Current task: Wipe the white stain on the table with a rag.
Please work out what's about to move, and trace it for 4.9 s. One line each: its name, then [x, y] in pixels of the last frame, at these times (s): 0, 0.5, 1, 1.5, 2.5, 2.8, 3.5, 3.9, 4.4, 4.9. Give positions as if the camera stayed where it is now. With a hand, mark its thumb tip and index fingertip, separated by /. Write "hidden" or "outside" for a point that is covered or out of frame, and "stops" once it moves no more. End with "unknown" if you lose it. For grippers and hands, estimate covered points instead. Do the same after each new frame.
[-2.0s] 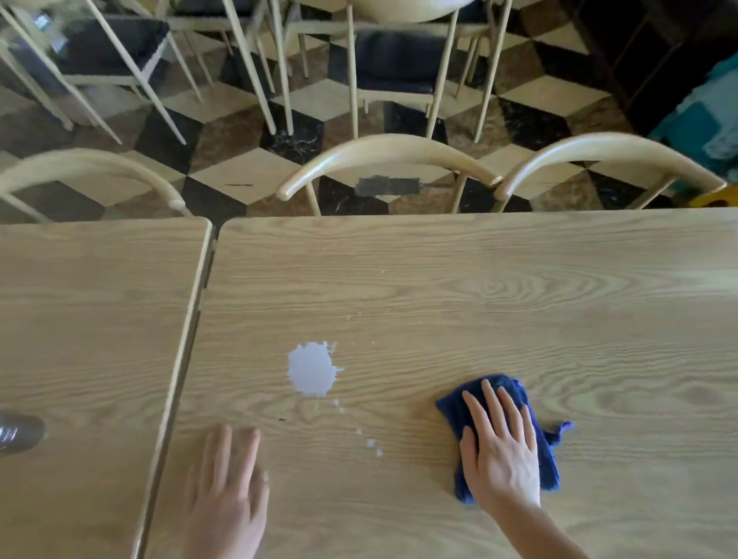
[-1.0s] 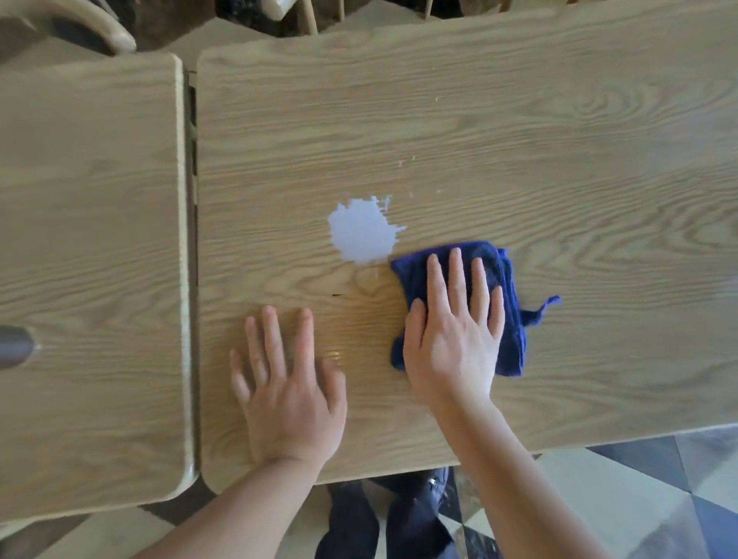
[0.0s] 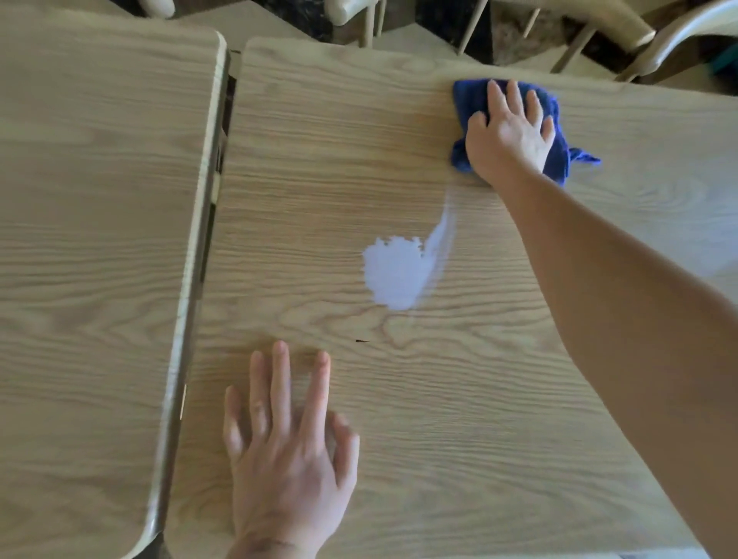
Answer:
blue rag: [510, 131] [488, 219] [478, 449] [439, 133] [446, 218] [420, 132] [460, 431] [472, 170] [364, 195] [421, 195]
right hand: [485, 118]/[495, 88] [450, 213]/[466, 173] [434, 445]/[444, 384] [410, 124]/[420, 91] [407, 224]/[417, 180] [384, 132]/[397, 98] [412, 453]/[424, 380] [436, 154]/[466, 125] [331, 217]/[338, 173] [375, 189]/[414, 155]

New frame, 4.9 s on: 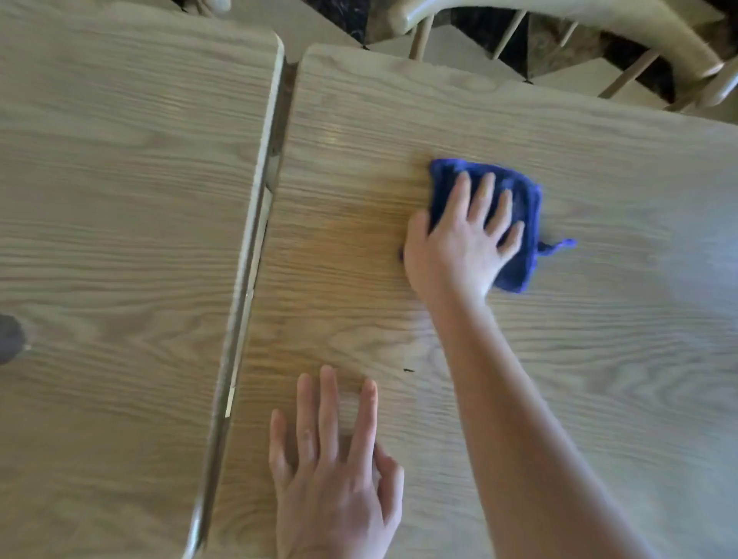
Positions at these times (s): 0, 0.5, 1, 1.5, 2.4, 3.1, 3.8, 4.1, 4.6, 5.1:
blue rag: [475, 224] [399, 274] [579, 309] [589, 436] [403, 507] [626, 531] [694, 534] outside outside outside
left hand: [374, 456]/[361, 383] [381, 457]/[361, 389] [378, 455]/[362, 386] [315, 522]/[294, 444] [313, 520]/[296, 446] [338, 520]/[308, 448] outside/[640, 530] outside/[713, 501] outside outside
right hand: [429, 214]/[471, 181] [370, 298]/[377, 249] [534, 310]/[573, 275] [554, 453]/[580, 405] outside/[380, 491] [593, 556]/[623, 498] outside/[690, 509] outside outside outside

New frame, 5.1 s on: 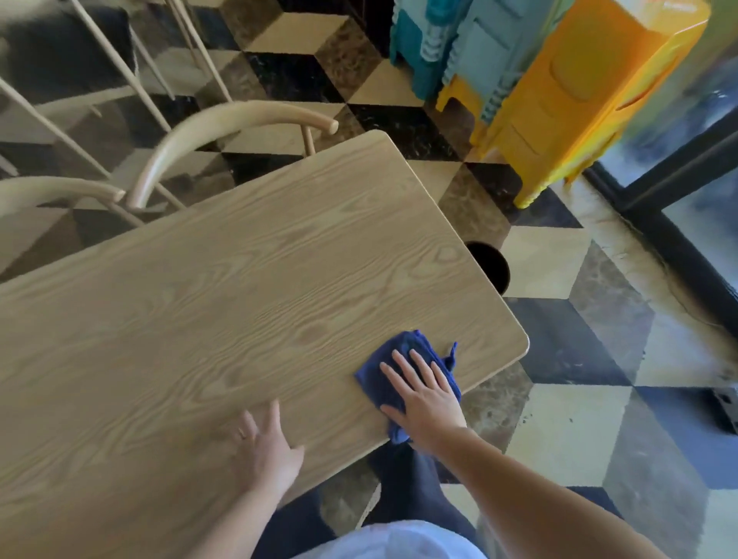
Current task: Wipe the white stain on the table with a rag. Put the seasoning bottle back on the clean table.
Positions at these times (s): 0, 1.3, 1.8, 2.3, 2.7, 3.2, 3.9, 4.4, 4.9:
blue rag: [407, 383] [470, 325] stops
left hand: [300, 438]/[272, 397] [319, 446]/[302, 416] [330, 450]/[317, 434] unknown
right hand: [385, 402]/[386, 360] [453, 345]/[455, 305] [455, 344]/[452, 305] unknown

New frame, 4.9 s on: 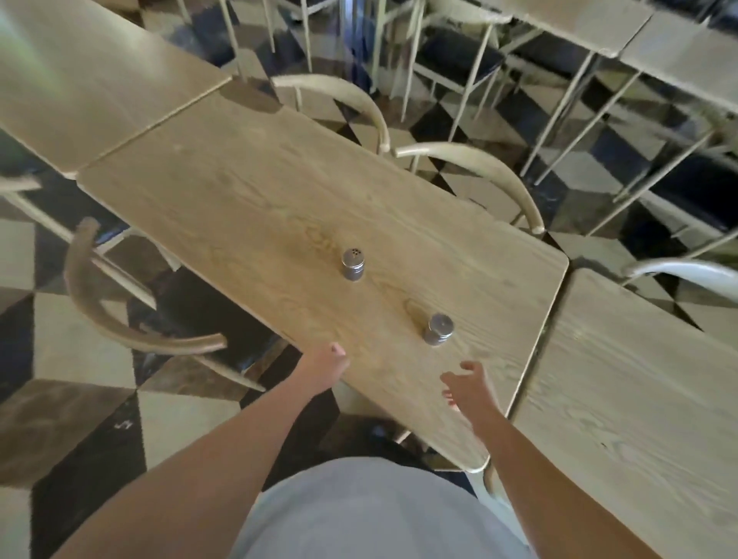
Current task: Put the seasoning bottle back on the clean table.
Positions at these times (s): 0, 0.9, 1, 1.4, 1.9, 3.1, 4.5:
metal seasoning shaker: [438, 328] [438, 328] [438, 328] [430, 328] [411, 418] outside outside
metal seasoning shaker: [353, 264] [353, 264] [353, 264] [359, 279] [359, 277] outside outside
left hand: [328, 368]/[332, 374] [372, 280]/[371, 262] [361, 286]/[365, 279] [356, 289]/[369, 274] [360, 291]/[365, 276] outside outside
right hand: [441, 377]/[459, 367] [422, 325]/[440, 332] [415, 339]/[440, 349] [419, 315]/[439, 312] [401, 406]/[416, 405] outside outside

